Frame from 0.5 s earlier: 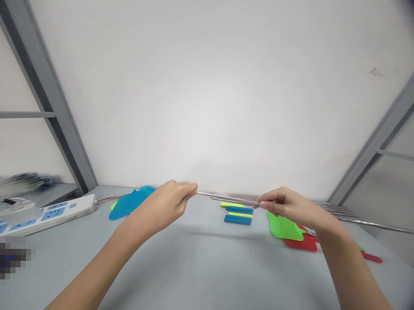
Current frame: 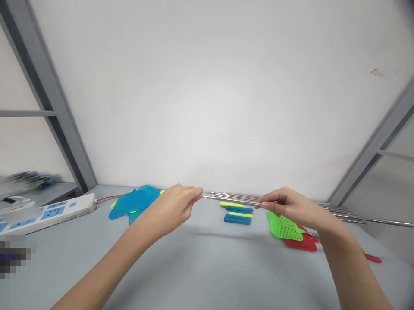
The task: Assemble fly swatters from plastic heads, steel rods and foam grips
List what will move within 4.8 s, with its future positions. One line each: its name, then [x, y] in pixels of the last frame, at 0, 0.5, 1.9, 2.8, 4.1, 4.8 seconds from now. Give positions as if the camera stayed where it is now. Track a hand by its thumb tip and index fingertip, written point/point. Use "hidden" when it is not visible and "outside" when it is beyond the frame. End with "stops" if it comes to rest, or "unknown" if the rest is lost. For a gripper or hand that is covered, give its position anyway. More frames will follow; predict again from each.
left hand: [192, 198]/[186, 205] [195, 201]/[189, 208] [200, 206]/[196, 215] [203, 209]/[200, 219] [208, 195]/[205, 208] [194, 191]/[183, 205]
right hand: [265, 204]/[262, 215] [263, 206]/[261, 214] [258, 208]/[258, 219] [257, 208]/[258, 222] [256, 208]/[266, 222] [261, 206]/[259, 221]

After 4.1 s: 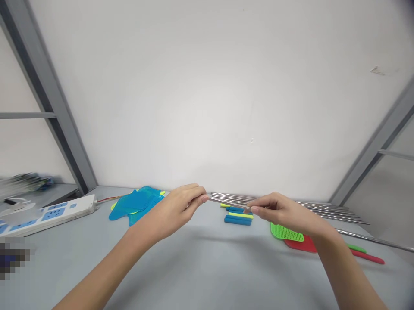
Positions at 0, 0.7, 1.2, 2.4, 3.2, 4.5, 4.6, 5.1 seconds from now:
telescopic steel rod: [245, 208] [248, 207] [249, 206] [248, 208] [247, 209] [239, 207] [239, 207] [234, 210]
left hand: [207, 196]/[204, 210] [193, 192]/[182, 206] [199, 189]/[184, 200] [209, 199]/[196, 210] [210, 199]/[198, 211] [201, 195]/[187, 205] stops
right hand: [256, 209]/[266, 224] [261, 208]/[258, 223] [259, 208]/[256, 219] [257, 209]/[257, 221] [257, 209]/[256, 221] [251, 210]/[249, 225] [250, 210]/[247, 225] [243, 212]/[239, 222]

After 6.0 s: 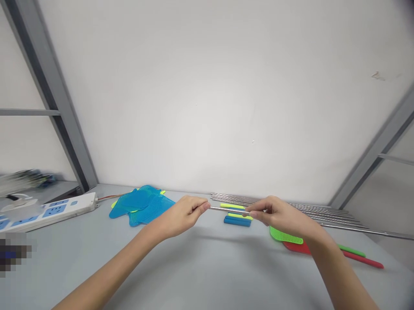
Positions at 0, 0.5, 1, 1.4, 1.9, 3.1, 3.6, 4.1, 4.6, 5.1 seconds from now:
telescopic steel rod: [242, 212] [244, 209] [257, 208] [258, 208] [257, 213] [249, 211] [245, 210] [242, 210] [232, 218] [302, 230]
left hand: [209, 203]/[196, 215] [205, 198]/[191, 208] [202, 196]/[188, 206] [201, 193]/[193, 210] [207, 203]/[194, 217] [206, 204]/[194, 217] [205, 201]/[194, 215] [209, 205]/[198, 218] [214, 212]/[201, 226] [219, 216]/[207, 232]
right hand: [252, 213]/[254, 226] [257, 211]/[252, 219] [269, 211]/[271, 223] [271, 213]/[270, 223] [268, 213]/[267, 226] [262, 210]/[278, 225] [255, 209]/[265, 228] [251, 212]/[266, 227] [242, 218]/[257, 229] [235, 224]/[238, 236]

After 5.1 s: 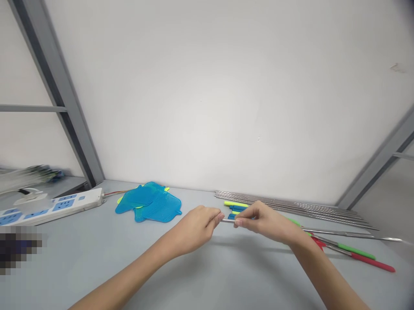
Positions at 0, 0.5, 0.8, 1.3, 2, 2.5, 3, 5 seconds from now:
telescopic steel rod: [310, 231] [307, 234] [306, 235] [225, 224] [285, 255] [230, 223] [234, 227] [237, 226]
left hand: [223, 214]/[211, 230] [225, 223]/[217, 239] [223, 222]/[218, 237] [220, 213]/[210, 233] [209, 204]/[199, 222] [208, 212]/[202, 229] [220, 224]/[206, 236] [210, 221]/[206, 235]
right hand: [240, 223]/[242, 235] [236, 229]/[237, 241] [234, 226]/[233, 238] [230, 229]/[226, 240] [236, 229]/[227, 239] [240, 228]/[232, 239] [242, 235]/[235, 244] unknown

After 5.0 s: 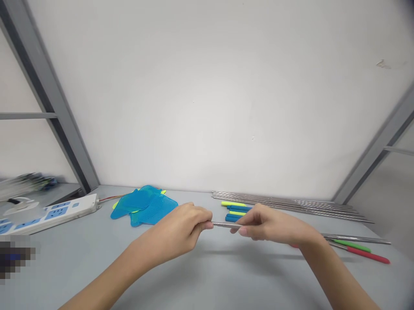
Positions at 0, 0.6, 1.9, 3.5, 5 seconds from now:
telescopic steel rod: [233, 226] [234, 225] [229, 226] [236, 217] [249, 211]
left hand: [205, 222]/[202, 237] [209, 223]/[202, 237] [215, 230]/[213, 235] [188, 209]/[181, 225] [198, 206]/[188, 218]

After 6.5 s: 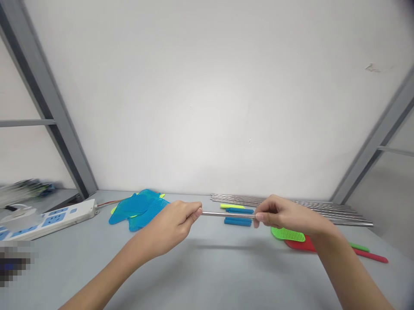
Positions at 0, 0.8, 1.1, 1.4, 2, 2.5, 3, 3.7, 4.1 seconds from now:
telescopic steel rod: [249, 216] [251, 218] [250, 219] [249, 222] [245, 223] [236, 228] [231, 233] [302, 239] [302, 239]
left hand: [201, 210]/[187, 224] [203, 212]/[190, 225] [207, 216]/[194, 229] [211, 218]/[199, 230] [211, 220]/[200, 234] [212, 225]/[203, 238] [217, 232]/[212, 249] [219, 245]/[222, 259] [221, 245]/[226, 259]
right hand: [259, 218]/[258, 230] [259, 219]/[259, 230] [259, 219]/[260, 233] [259, 220]/[260, 232] [253, 223]/[253, 233] [244, 228]/[247, 241] [238, 234]/[241, 249] [232, 242]/[233, 258] [232, 244]/[233, 259]

